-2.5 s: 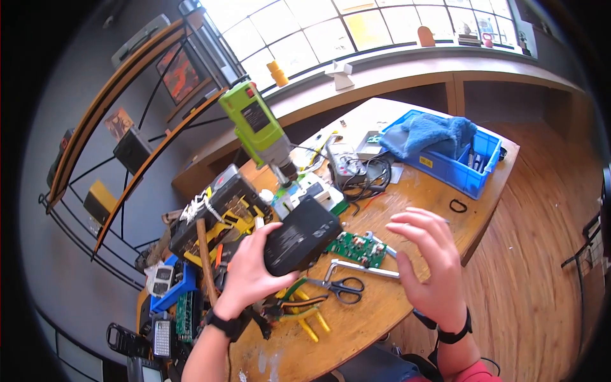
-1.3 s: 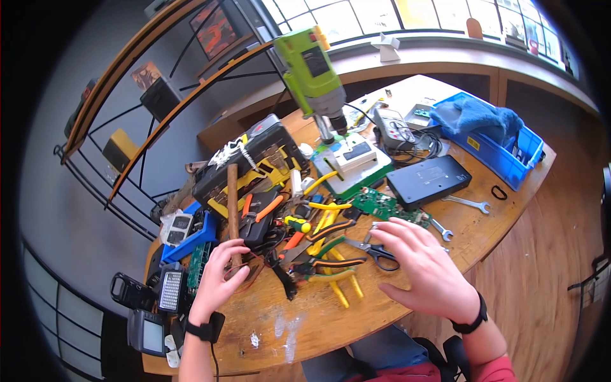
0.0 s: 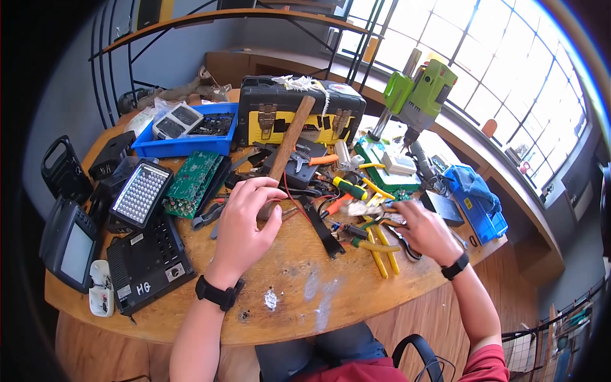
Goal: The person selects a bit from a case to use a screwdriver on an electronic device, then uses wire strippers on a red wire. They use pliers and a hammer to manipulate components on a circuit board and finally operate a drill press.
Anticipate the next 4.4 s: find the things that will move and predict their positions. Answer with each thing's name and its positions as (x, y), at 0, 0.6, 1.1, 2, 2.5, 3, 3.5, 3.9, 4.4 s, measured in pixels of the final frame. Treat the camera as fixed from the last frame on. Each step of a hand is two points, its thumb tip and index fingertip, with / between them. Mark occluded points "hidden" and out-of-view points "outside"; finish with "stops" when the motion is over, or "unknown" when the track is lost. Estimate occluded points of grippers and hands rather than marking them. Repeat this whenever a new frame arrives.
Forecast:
black and orange handled pliers: (380, 216) (417, 250) (404, 251) (395, 243) stops
green and yellow handled pliers: (365, 236) (365, 236) (365, 236) (419, 230) (409, 231) stops
small yellow handled cutters: (370, 179) (370, 179) (370, 179) (370, 179) (370, 179) (368, 177) (390, 177) (396, 240) (389, 245)
left hand: (277, 210)/(280, 199) (281, 216)/(285, 205) (276, 215)/(280, 204) (278, 218)/(280, 207) (276, 218)/(280, 207) (275, 219)/(277, 208) (276, 219)/(276, 209) (281, 224)/(283, 214) (280, 223)/(282, 212)
right hand: (397, 232)/(398, 206) (425, 274)/(433, 263) (402, 250)/(407, 222) (425, 242)/(437, 229) (399, 204)/(403, 173) (378, 195)/(369, 163) (398, 189)/(396, 166) (394, 261)/(403, 233) (380, 227)/(370, 207)

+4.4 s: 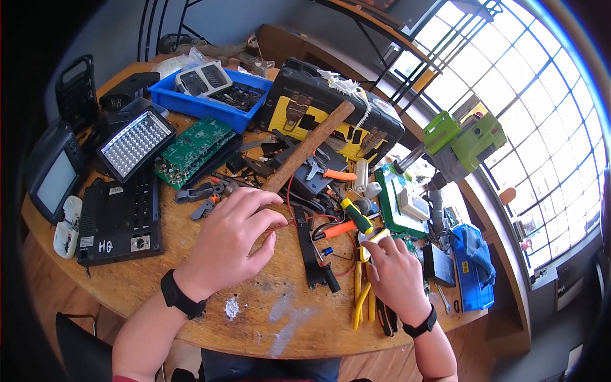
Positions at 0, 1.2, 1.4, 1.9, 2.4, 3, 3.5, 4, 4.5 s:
yellow utility knife: (376, 241) (326, 240) (323, 258) (411, 247) (412, 261) (413, 280) stops
green and yellow screwdriver: (357, 216) (357, 216) (357, 216) (357, 216) (357, 216) (420, 250) (419, 257) (418, 265) (417, 273)
orange soldering iron: (340, 229) (340, 229) (340, 229) (340, 229) (340, 229) (340, 229) (340, 229) (341, 232) (438, 203)
left hand: (269, 235)/(276, 224) (290, 246)/(294, 223) (295, 262)/(302, 239) (286, 243)/(299, 213) (278, 234)/(294, 208) (271, 224)/(285, 188) (273, 224)/(286, 189) (271, 226)/(284, 193) (270, 225)/(281, 200)
right hand: (375, 269)/(372, 245) (347, 257)/(355, 227) (320, 266)/(319, 247) (415, 261)/(417, 242) (386, 253)/(394, 227) (425, 264)/(426, 249) (383, 256)/(375, 238) (349, 234)/(341, 221) (432, 207)/(440, 194)

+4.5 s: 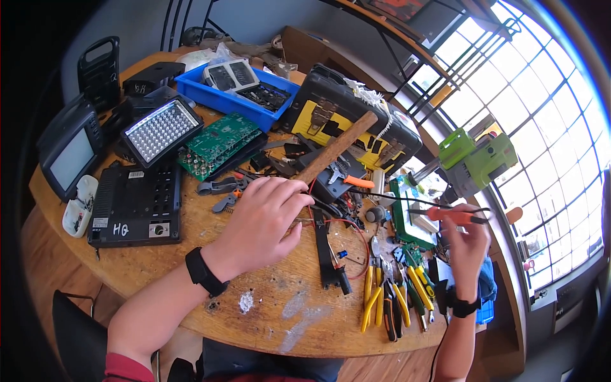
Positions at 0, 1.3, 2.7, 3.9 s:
orange soldering iron: (451, 216) (386, 169) (402, 181) (377, 178)
left hand: (294, 224)/(308, 201) (297, 226)/(301, 211) (286, 196)/(293, 187) (340, 141)/(338, 125)
right hand: (445, 219)/(453, 208) (389, 173)/(388, 166) (423, 186)/(427, 152) (362, 166)/(362, 138)

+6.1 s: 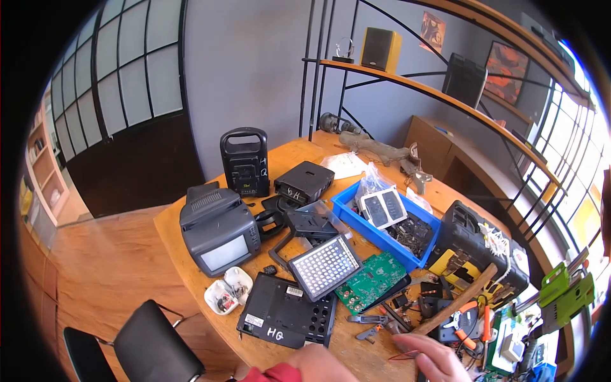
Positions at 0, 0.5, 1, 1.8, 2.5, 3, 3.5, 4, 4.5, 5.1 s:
black battery mounting plate: (310, 222) (310, 222) (310, 222) (316, 220) (431, 328) (352, 221) (314, 201) (308, 219) stops

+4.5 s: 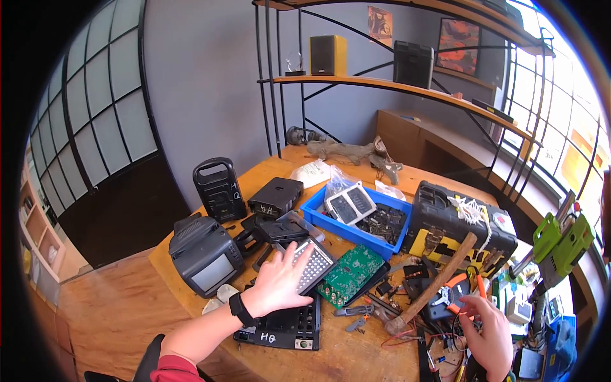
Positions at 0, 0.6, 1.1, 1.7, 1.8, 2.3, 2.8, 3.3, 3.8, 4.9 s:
LED light panel: (308, 265) (293, 263) (256, 296) (246, 290) stops
large green circuit board on black housing: (352, 275) (352, 275) (352, 275) (361, 272) (360, 273) (357, 274) (364, 287) (370, 280) (366, 281) (359, 289)
left hand: (308, 298)/(308, 243) (286, 305)/(295, 237) (258, 328)/(256, 274) (367, 294)/(354, 243) (363, 300)/(353, 245) (356, 300)/(355, 246) (360, 310)/(362, 258) (359, 301)/(368, 250) (358, 304)/(362, 255) (374, 274)/(374, 250)
right hand: (463, 320)/(464, 302) (472, 321)/(475, 303) (473, 319)/(477, 301) (488, 317)/(491, 305) (489, 317)/(492, 305) (484, 319)/(489, 306) (487, 317)/(489, 304) (486, 318)/(488, 302) (484, 319)/(488, 302) (480, 320)/(483, 303)

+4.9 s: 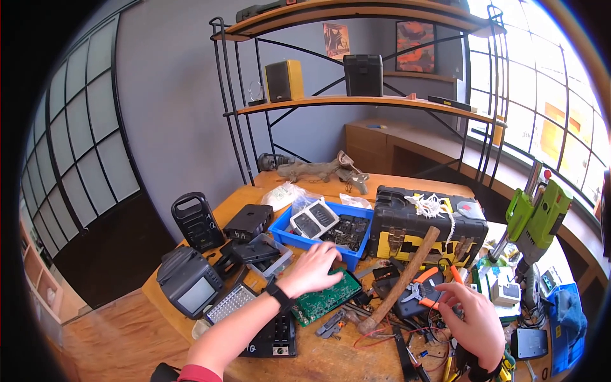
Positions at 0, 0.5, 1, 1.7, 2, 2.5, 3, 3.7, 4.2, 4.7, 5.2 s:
gray and white bit case: (314, 220) (314, 220) (314, 220) (314, 220) (314, 220) (314, 220) (316, 219) (386, 321) (344, 345) (336, 358) (339, 362)
left hand: (339, 280)/(336, 258) (344, 258)/(343, 247) (342, 252)/(339, 243) (324, 266)/(326, 258) (323, 268)/(325, 259) (340, 261)/(340, 251) (313, 243)/(309, 205) (374, 347)/(379, 293) (340, 373)/(328, 348) outside/(318, 370) outside
right hand: (442, 309)/(442, 292) (445, 306)/(446, 291) (451, 305)/(452, 289) (453, 306)/(450, 287) (450, 305)/(450, 286) (450, 305)/(449, 286) (451, 302)/(452, 284) (427, 313)/(434, 279) (434, 322)/(435, 299) (437, 320)/(436, 296) (438, 314)/(432, 292)

